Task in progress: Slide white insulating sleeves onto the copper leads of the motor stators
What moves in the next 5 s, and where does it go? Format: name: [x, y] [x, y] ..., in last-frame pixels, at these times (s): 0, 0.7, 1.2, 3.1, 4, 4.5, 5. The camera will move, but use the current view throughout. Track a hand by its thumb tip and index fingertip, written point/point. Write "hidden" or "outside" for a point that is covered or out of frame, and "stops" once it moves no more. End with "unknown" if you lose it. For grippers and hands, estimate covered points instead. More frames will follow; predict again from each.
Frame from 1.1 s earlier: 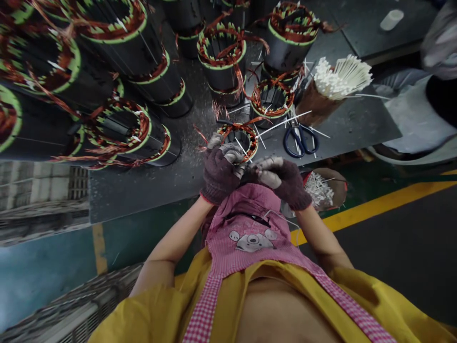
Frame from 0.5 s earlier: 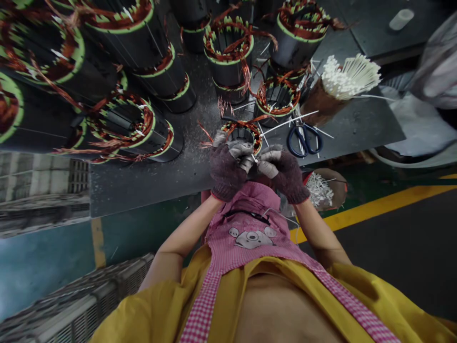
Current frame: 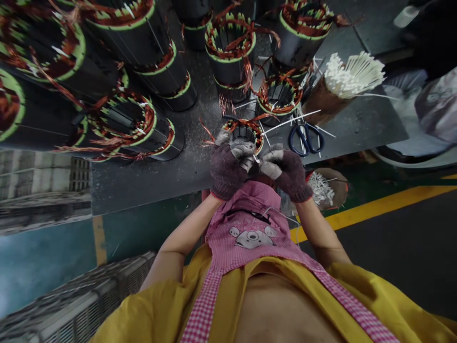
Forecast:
white insulating sleeve: [256, 159] [264, 151] [272, 155] hidden hidden hidden hidden
white insulating sleeve: hidden hidden hidden hidden hidden [318, 118] [260, 171]
left hand: [252, 153]/[252, 154] [254, 150]/[252, 153] [256, 156]/[250, 152] [244, 154]/[245, 142] [257, 137]/[249, 138] [247, 157]/[245, 147] [246, 162]/[246, 149]
right hand: [257, 163]/[256, 166] [265, 153]/[261, 153] unknown

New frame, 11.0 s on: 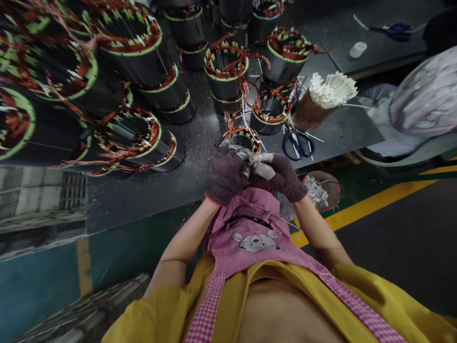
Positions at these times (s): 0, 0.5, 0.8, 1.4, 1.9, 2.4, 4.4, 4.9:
copper-wound motor stator: [241, 146] [242, 146] [238, 148] [242, 146] [243, 146] [243, 154] [197, 122] [197, 122]
copper-wound motor stator: [226, 70] [226, 70] [226, 70] [226, 70] [226, 70] [226, 70] [234, 153] [232, 155]
blue-handled scissors: [296, 141] [289, 140] [291, 140] [304, 162] [306, 152] [288, 148] [290, 138] [290, 138]
left hand: [249, 164]/[250, 157] [251, 157]/[249, 153] [249, 156]/[248, 150] [250, 166]/[249, 156] [251, 167]/[249, 159] [239, 168]/[239, 167] [245, 166]/[241, 155] unknown
right hand: [256, 168]/[253, 167] [282, 146]/[281, 142] [294, 151]/[299, 148] [300, 170]/[307, 154] [299, 154]/[310, 145] [283, 155]/[290, 146] [264, 145]/[262, 134] [231, 174]/[231, 158]

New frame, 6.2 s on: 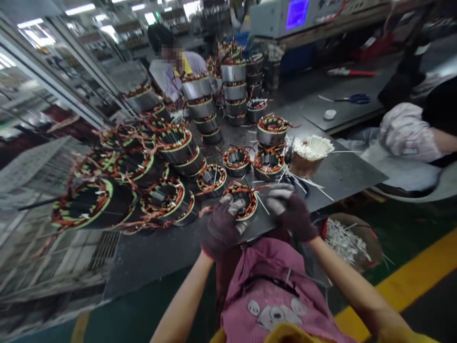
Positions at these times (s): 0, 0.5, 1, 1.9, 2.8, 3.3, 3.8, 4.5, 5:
white insulating sleeve: hidden hidden [317, 164] [266, 224] [258, 219] [263, 223] [260, 217] [258, 216] [256, 208]
left hand: [245, 218]/[243, 205] [247, 215]/[244, 209] [248, 213]/[246, 206] [253, 213]/[247, 201] stops
right hand: [273, 197]/[271, 195] [318, 157]/[318, 155] [319, 176]/[314, 170] [279, 253]/[279, 250] [267, 233]/[269, 229] [282, 255]/[282, 251] [260, 220]/[259, 220] [256, 219]/[259, 222] [254, 214]/[257, 215]

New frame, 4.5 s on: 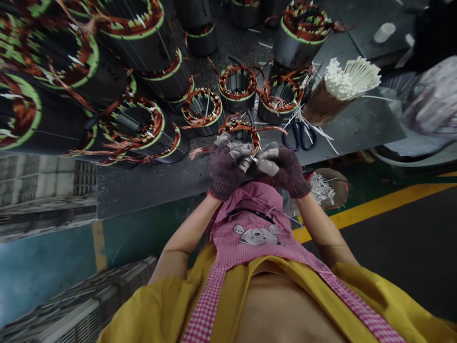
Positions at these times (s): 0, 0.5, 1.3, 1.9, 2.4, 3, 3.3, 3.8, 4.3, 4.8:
white insulating sleeve: [254, 160] [252, 152] hidden hidden hidden [287, 126] [286, 125] [282, 123] stops
white insulating sleeve: hidden hidden hidden hidden hidden [387, 90] [323, 113] [264, 163] [252, 161] [255, 156]
left hand: [249, 154]/[247, 156] [248, 155]/[248, 155] [255, 155]/[245, 143] [236, 153]/[246, 146] unknown
right hand: [252, 162]/[253, 167] [250, 157]/[252, 160] [274, 141]/[268, 132] [278, 142]/[272, 138] [350, 92]/[344, 93] [362, 99]/[357, 100] [329, 131]/[323, 128] [276, 197]/[267, 201] [254, 168]/[250, 168] [254, 160]/[254, 162]

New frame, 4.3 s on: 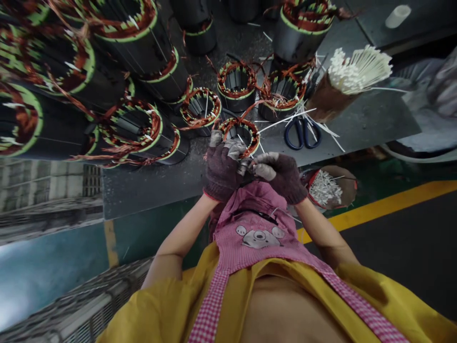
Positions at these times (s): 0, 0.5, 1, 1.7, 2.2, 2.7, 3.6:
white insulating sleeve: [252, 162] [255, 157] [252, 160] [256, 140] [236, 127] [234, 133] [241, 132]
left hand: [246, 158]/[244, 149] [247, 151]/[246, 149] [249, 154]/[248, 157] [247, 153]/[245, 156] [241, 152]/[238, 135] [254, 159]/[249, 148] [252, 150]/[247, 150]
right hand: [254, 169]/[251, 170] [254, 161]/[255, 162] [252, 157]/[254, 164] [260, 143]/[261, 153] [354, 91]/[353, 91] unknown

